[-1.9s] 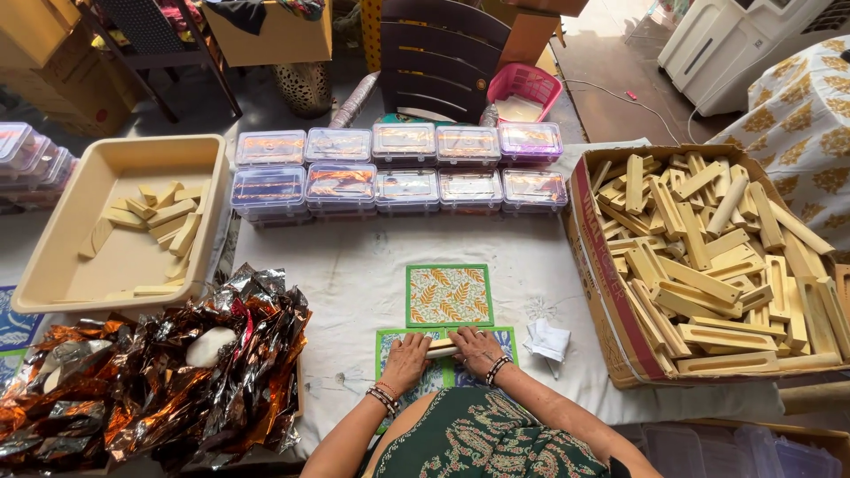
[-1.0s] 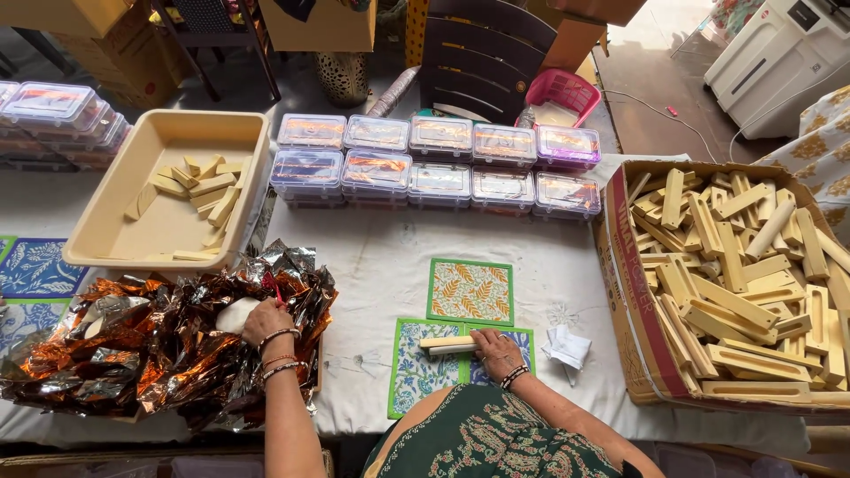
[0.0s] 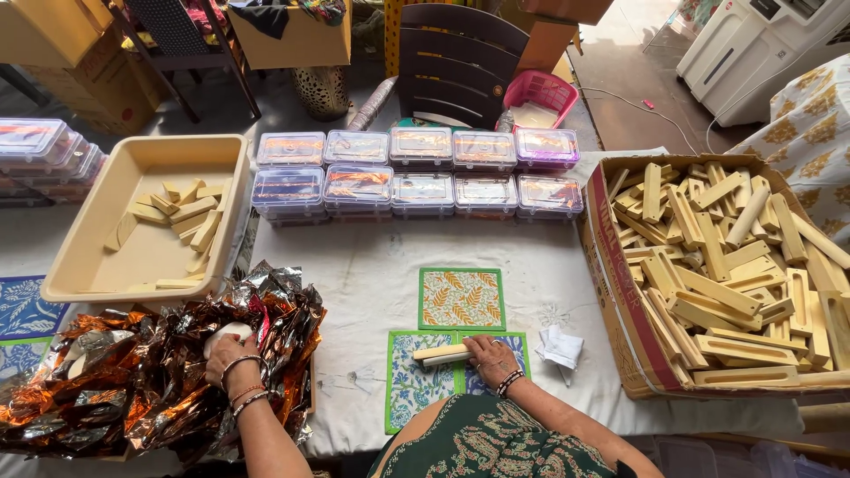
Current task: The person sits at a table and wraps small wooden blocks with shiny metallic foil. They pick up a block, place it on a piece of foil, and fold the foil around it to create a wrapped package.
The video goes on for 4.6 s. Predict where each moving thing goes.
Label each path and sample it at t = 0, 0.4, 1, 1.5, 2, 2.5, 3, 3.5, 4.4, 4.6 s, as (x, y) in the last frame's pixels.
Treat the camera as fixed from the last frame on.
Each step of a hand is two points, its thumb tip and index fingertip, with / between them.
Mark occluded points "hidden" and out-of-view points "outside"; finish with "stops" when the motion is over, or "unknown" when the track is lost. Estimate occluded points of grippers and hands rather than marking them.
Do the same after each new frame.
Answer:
grooved wooden block: (440, 352) (441, 350) (441, 350) (451, 344) (464, 338) (464, 338) (464, 338) (464, 338) (472, 332) (460, 333)
grooved wooden block: (445, 360) (444, 359) (445, 358) (459, 357) (459, 357) (459, 357) hidden hidden (467, 357) (456, 350)
copper and silver foil sheet: hidden hidden (263, 294) (441, 303) (447, 291) (477, 295) (525, 335) (540, 346) (439, 287) (434, 284)
left hand: (250, 339)/(238, 342) (246, 342)/(241, 344) (270, 291)/(266, 295) (372, 273)/(377, 270) (384, 278)/(391, 276) (447, 334)/(430, 288) (485, 352)/(469, 308) (482, 363)/(473, 324) (410, 310)/(409, 301) (408, 304)/(406, 296)
right hand: (471, 360)/(465, 338) (471, 360)/(464, 338) (471, 359)/(465, 338) (466, 313)/(466, 288) (477, 311)/(480, 288) (497, 299)/(493, 296) (529, 298)/(529, 290) (547, 300)/(559, 272) (473, 350)/(477, 317) (473, 362)/(470, 331)

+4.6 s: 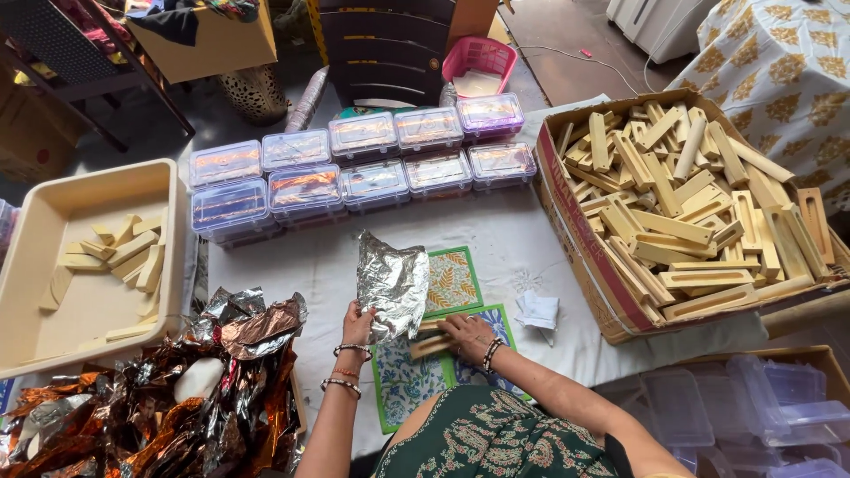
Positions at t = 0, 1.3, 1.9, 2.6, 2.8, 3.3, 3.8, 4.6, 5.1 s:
grooved wooden block: (430, 328) (410, 295) (466, 252) (431, 287) (423, 288) (416, 310) (467, 301) (421, 314) (426, 327)
grooved wooden block: (430, 345) (411, 304) (461, 256) (413, 300) (409, 301) (405, 299) (462, 307) (423, 321) (428, 335)
copper and silver foil sheet: (392, 287) (416, 293) (423, 295) (423, 295) (423, 295) (423, 295) (423, 294) (419, 281) (419, 281)
left hand: (374, 309)/(371, 302) (410, 362)/(413, 339) (413, 363)/(415, 340) (414, 293)/(410, 281) (400, 284)/(409, 272) (421, 290)/(427, 281) (429, 348)/(422, 316) (410, 332)/(393, 299) (411, 337)/(412, 319)
right hand: (450, 351)/(440, 322) (433, 312)/(434, 297) (467, 277)/(477, 276) (441, 305)/(440, 300) (439, 300)/(432, 290) (419, 323)/(424, 307) (452, 316)/(465, 297) (443, 315)/(443, 305) (445, 335)/(437, 313)

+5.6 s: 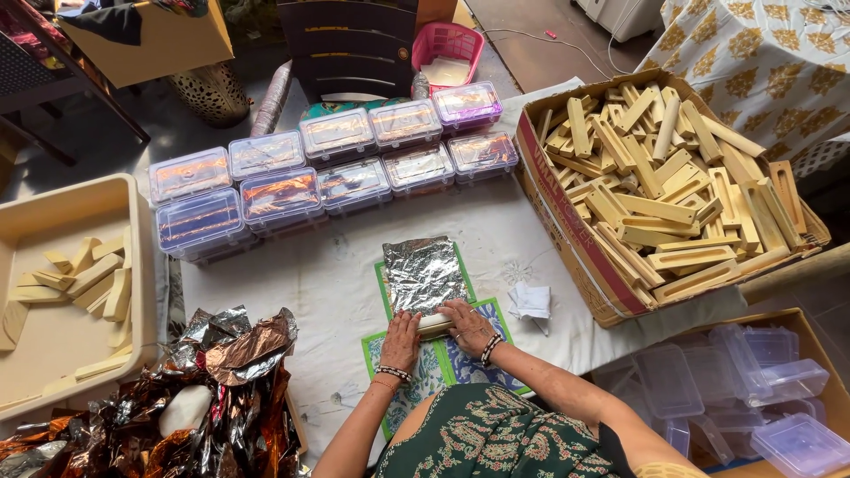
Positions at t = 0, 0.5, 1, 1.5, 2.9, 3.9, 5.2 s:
copper and silver foil sheet: (425, 276) (425, 276) (421, 278) (420, 285) (420, 286) (418, 284) (424, 294)
left hand: (417, 334)/(418, 311) (419, 340)/(420, 319) (415, 329)/(415, 322) (410, 315)/(409, 313) (409, 324)/(414, 310) (401, 310)/(404, 296) (403, 311)/(402, 293)
right hand: (452, 330)/(439, 308) (452, 318)/(442, 303) (452, 318)/(444, 308) (445, 318)/(445, 303) (452, 318)/(446, 303) (447, 303)/(445, 291) (450, 296)/(444, 287)

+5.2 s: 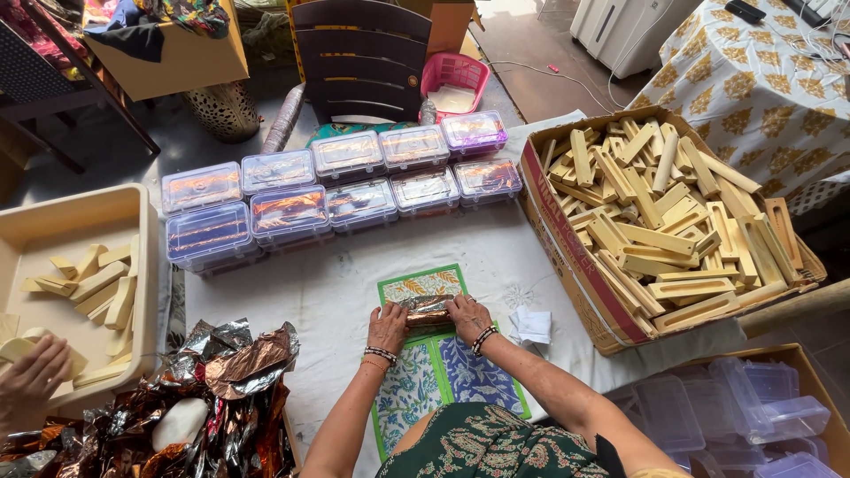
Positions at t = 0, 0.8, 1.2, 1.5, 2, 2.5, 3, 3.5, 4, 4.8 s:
copper and silver foil sheet: (428, 311) (429, 320) (428, 319) (429, 317) (427, 306) (415, 292) (400, 300) (406, 292) (397, 295) (410, 309)
left hand: (406, 328)/(405, 309) (409, 329)/(408, 319) (409, 327)/(407, 312) (410, 324)/(410, 307) (388, 294)/(378, 275) (416, 298)/(411, 283) (401, 285)/(400, 272) (410, 277)/(410, 271) (407, 283)/(402, 278) (373, 267)/(365, 262)
right hand: (453, 314)/(448, 305) (452, 326)/(444, 312) (447, 322)/(445, 309) (454, 327)/(447, 307) (451, 322)/(443, 324) (445, 310)/(432, 296) (427, 329)/(418, 305) (447, 324)/(430, 292) (433, 318)/(439, 286) (433, 331)/(429, 319)

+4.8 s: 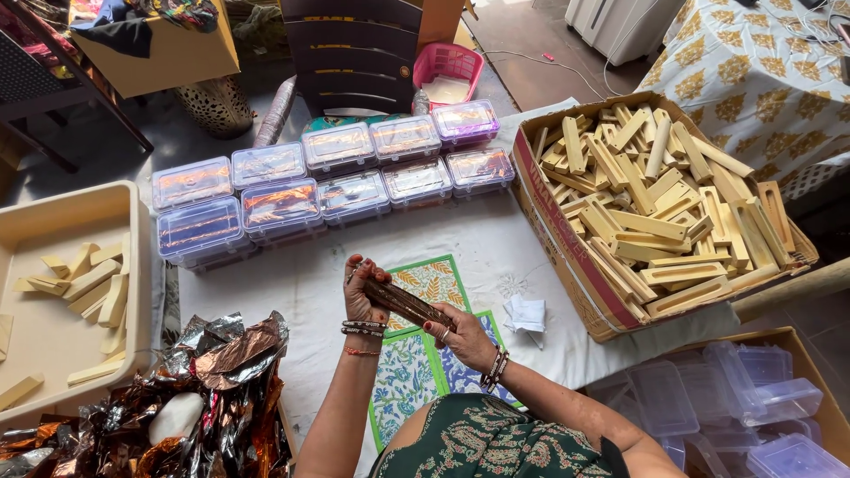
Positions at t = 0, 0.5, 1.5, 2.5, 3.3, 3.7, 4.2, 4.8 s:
copper and silver foil sheet: (405, 304) (485, 241) (506, 229) stops
grooved wooden block: hidden hidden hidden hidden hidden hidden (571, 197) (425, 310)
grooved wooden block: hidden hidden hidden hidden hidden hidden (576, 188) (425, 298)
left hand: (366, 262)/(359, 258) (411, 349)/(395, 317) stops
right hand: (427, 326)/(423, 314) (494, 257)/(494, 260) (518, 246)/(530, 241) (618, 251)/(619, 231) (572, 225)/(591, 208) (570, 228)/(594, 206) (569, 211)/(582, 188) (432, 310)/(424, 281)

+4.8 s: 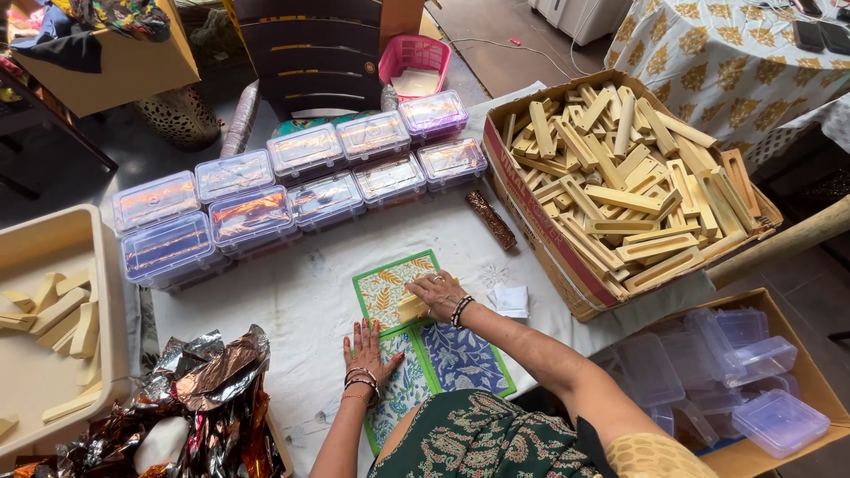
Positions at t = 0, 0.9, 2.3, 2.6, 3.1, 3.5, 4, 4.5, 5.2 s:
grooved wooden block: (413, 312) (440, 311) hidden (412, 340) (444, 313) (383, 327) stops
grooved wooden block: (412, 300) (428, 293) (428, 293) (428, 293) (428, 293) (420, 297) (410, 329) (429, 296) (413, 287)
small white cloth: (510, 301) (513, 311) (420, 335) (438, 333) (419, 340) (445, 291) (430, 313) (408, 344) (423, 301)
left hand: (403, 354)/(377, 320) (425, 326)/(416, 313) (413, 335)/(416, 299) (390, 346)/(397, 321) (423, 345)/(417, 348) (388, 355)/(382, 353) (397, 351)/(382, 325) (414, 321)/(416, 321) (430, 347)/(414, 317)
right hand: (420, 311)/(410, 283) (504, 313)/(505, 301) (408, 349)/(420, 336) (428, 348)/(441, 332) (407, 338)/(419, 321) (439, 292)/(446, 283) (437, 319)/(423, 313) (402, 339)/(396, 318) (407, 305)/(412, 298)

